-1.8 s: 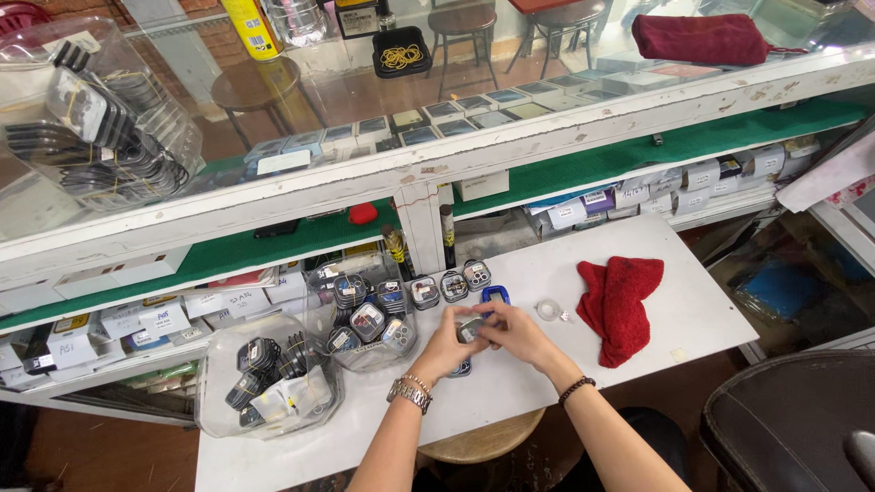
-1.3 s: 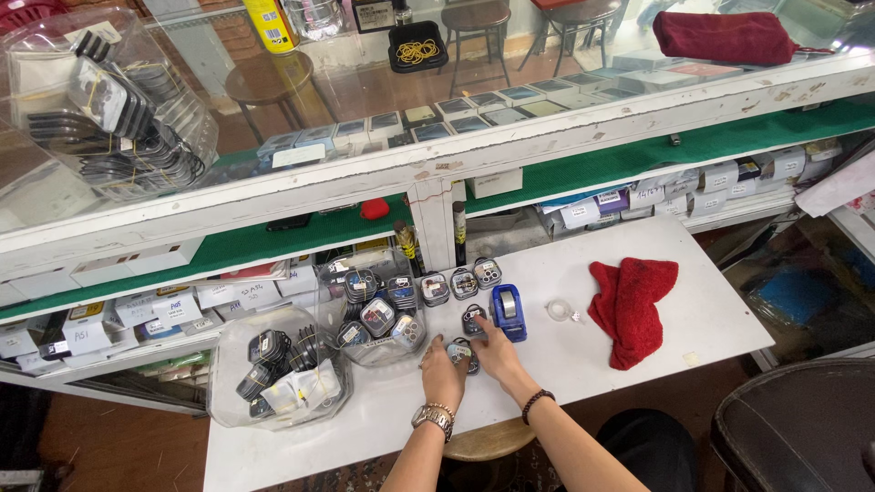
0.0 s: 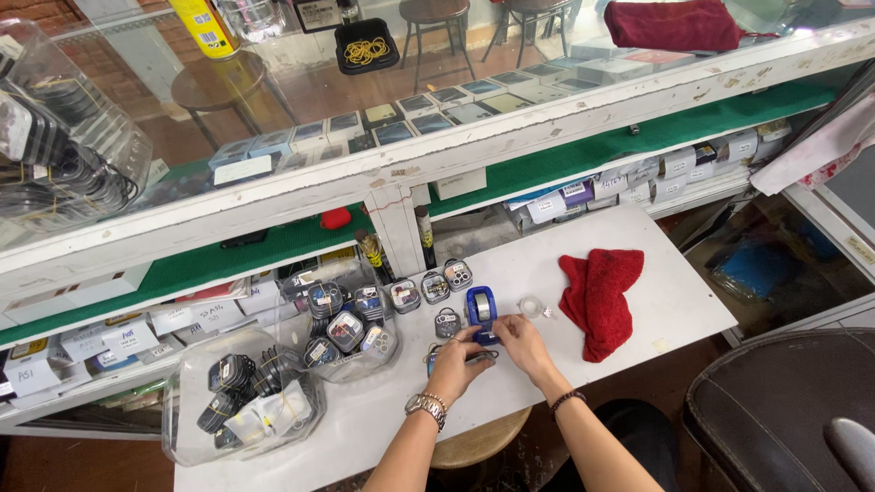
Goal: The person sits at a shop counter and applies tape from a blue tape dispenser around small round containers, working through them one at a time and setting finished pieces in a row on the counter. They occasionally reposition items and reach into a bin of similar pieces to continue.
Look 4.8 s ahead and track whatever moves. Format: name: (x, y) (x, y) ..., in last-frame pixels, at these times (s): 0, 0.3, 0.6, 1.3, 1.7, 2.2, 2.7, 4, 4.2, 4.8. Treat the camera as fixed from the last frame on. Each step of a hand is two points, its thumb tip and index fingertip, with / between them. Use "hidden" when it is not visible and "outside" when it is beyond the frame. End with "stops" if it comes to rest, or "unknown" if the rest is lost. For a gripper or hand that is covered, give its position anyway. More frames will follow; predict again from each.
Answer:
blue tape dispenser: (481, 313) (475, 318) (480, 315) (482, 315) (510, 307) stops
small clear case with pale insert: (481, 357) (494, 363) (495, 364) (490, 366) (479, 342) (507, 322) (473, 320) (447, 315) (449, 314) (457, 321)
left hand: (493, 362)/(486, 353) (506, 374)/(501, 363) (503, 378)/(501, 365) (498, 379)/(494, 368) (490, 341)/(486, 335) (510, 312)/(509, 306) (465, 307)/(481, 309) (459, 303)/(453, 303) (458, 305)/(455, 304) (468, 316)/(462, 315)
right hand: (493, 321)/(494, 325) (497, 315)/(500, 316) (498, 324)/(501, 333) (494, 326)/(498, 338) (522, 306)/(518, 312) (546, 309)/(538, 316) (500, 327)/(505, 326) (477, 345)/(469, 303) (469, 339)/(468, 299) (485, 338)/(474, 348)

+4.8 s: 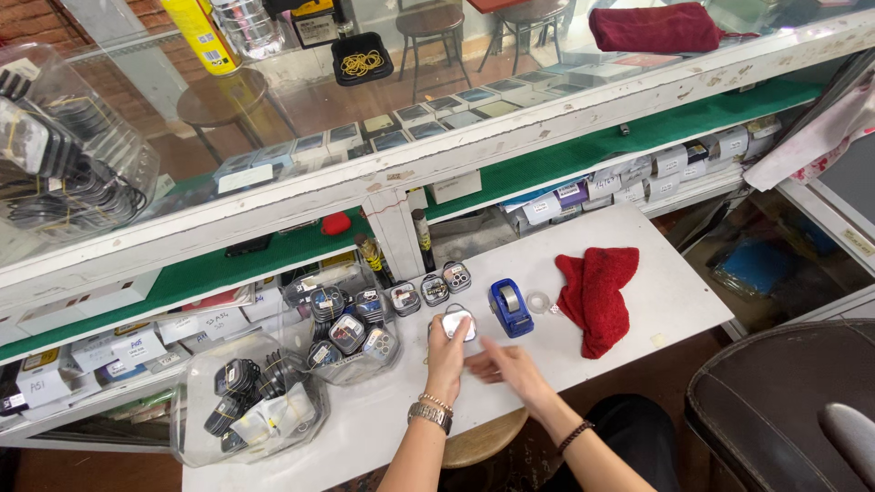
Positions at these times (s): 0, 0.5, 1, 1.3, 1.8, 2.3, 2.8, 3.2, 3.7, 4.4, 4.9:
small clear case with pale insert: (458, 324) (498, 333) (502, 334) (500, 334) (502, 351) (479, 324) (469, 325) (470, 325) (466, 326) (447, 318) (448, 317)
left hand: (469, 319)/(463, 318) (515, 340)/(507, 326) (518, 335)/(508, 329) (518, 333)/(507, 327) (520, 342)/(503, 324) (485, 328)/(486, 319) (472, 318)/(479, 309) (473, 318)/(482, 311) (481, 324)/(477, 316) (456, 309)/(454, 306) (453, 309)/(453, 306)
right hand: (487, 340)/(476, 351) (512, 313)/(522, 318) (525, 327)/(528, 336) (523, 331)/(527, 336) (528, 335)/(531, 340) (516, 314)/(511, 309) (493, 321)/(486, 292) (492, 325)/(477, 284) (489, 328)/(475, 283) (475, 346)/(466, 303) (464, 346)/(451, 324)

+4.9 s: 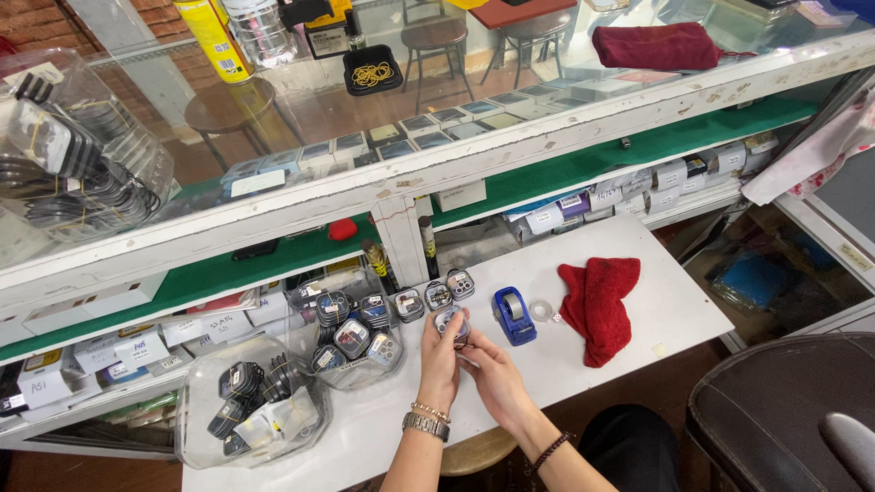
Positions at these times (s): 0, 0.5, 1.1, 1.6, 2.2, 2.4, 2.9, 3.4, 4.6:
small clear case with pale insert: (451, 324) (460, 344) (450, 335) (443, 339) stops
small clear case with blue insert: hidden hidden (446, 366) (457, 357) (516, 354) (516, 352) (515, 357) (510, 363) (466, 326)
left hand: (456, 317)/(455, 314) (476, 356)/(457, 338) (462, 369)/(428, 358) (469, 363)/(458, 355) (519, 368)/(515, 355) (520, 364)/(517, 351) (518, 372)/(516, 358) (512, 375)/(508, 364) (468, 311)/(474, 305)
right hand: (466, 354)/(453, 332) (464, 345)/(457, 324) (442, 339)/(462, 321) (526, 312)/(536, 315) (511, 320)/(522, 324) (515, 325)/(522, 332) (521, 338)/(522, 345) (520, 338)/(526, 344) (489, 330)/(492, 331)

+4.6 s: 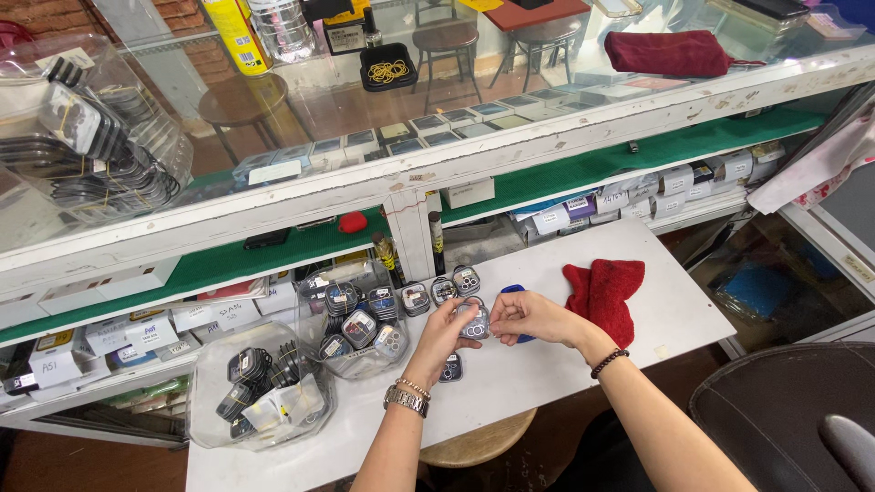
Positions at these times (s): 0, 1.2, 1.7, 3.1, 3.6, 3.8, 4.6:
small clear case with blue insert: (472, 321) (452, 314) (446, 316) (506, 341) (505, 344) (506, 343) (485, 324)
left hand: (473, 309)/(478, 303) (455, 308)/(454, 299) (451, 309)/(451, 304) (519, 347)/(513, 337) (519, 346)/(512, 340) (520, 345)/(513, 338) (486, 331)/(487, 308)
right hand: (492, 328)/(495, 329) (463, 334)/(462, 301) (457, 345)/(447, 341) (521, 326)/(527, 336) (528, 339)/(534, 346) (527, 336)/(531, 343) (514, 339)/(516, 337)

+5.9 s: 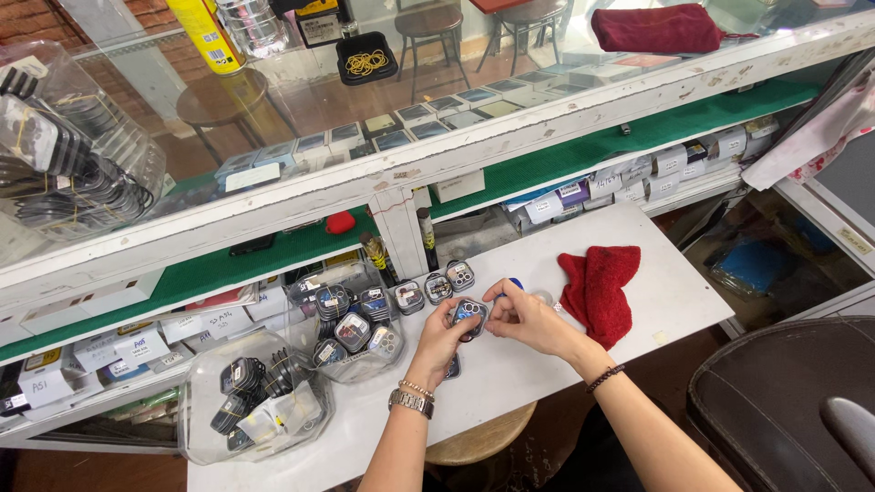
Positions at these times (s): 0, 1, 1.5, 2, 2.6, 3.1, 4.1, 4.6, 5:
small clear case with blue insert: (468, 318) (456, 314) (429, 354) (449, 333) (459, 325) (447, 329) stops
small clear case with dark rings: (451, 365) (451, 365) (451, 365) (451, 365) (442, 361) (469, 347) (504, 327) (492, 333) (479, 315)
left hand: (478, 318)/(474, 302) (458, 307)/(458, 296) (432, 344)/(432, 336) (471, 353)/(449, 321) (460, 370)/(436, 356) (475, 349)/(479, 334) (513, 337)/(503, 329) (499, 336)/(498, 310) (480, 317)/(481, 304)
right hand: (488, 328)/(488, 305) (468, 332)/(466, 300) (449, 357)/(437, 350) (463, 338)/(451, 320) (457, 338)/(465, 324) (524, 308)/(532, 308) (519, 330)/(518, 338) (521, 335)/(521, 341) (511, 319)/(505, 314)

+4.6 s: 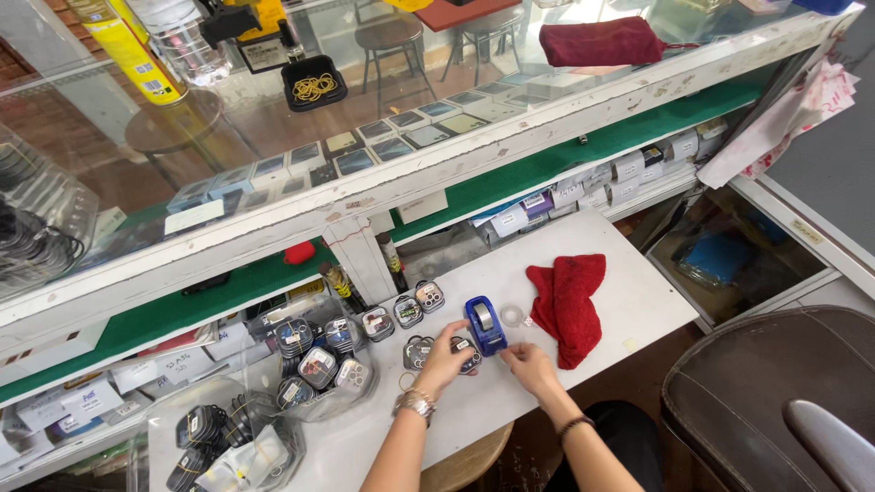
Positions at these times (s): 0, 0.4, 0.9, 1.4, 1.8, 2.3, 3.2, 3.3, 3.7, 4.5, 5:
small clear case with dark rings: (465, 353) (450, 335) (446, 335) (445, 336) (446, 336) (438, 326) (425, 329) (422, 330) (460, 352) (471, 345) (478, 346)
left hand: (476, 350)/(473, 322) (454, 334)/(456, 319) (450, 329)/(454, 315) (456, 335)/(455, 319) (446, 326)/(453, 315) (438, 318)/(440, 310) (424, 322)/(428, 310) (422, 323)/(426, 317) (478, 364)/(465, 345) (488, 347)/(477, 337) (485, 350)/(478, 344)
right hand: (498, 346)/(499, 351) (485, 334)/(478, 329) (467, 340)/(456, 295) (466, 339)/(454, 292) (465, 337)/(453, 290) (470, 330)/(468, 297) (441, 348)/(437, 323) (437, 356)/(432, 335) (475, 350)/(478, 333) (483, 323)/(495, 328) (495, 343)/(498, 347)

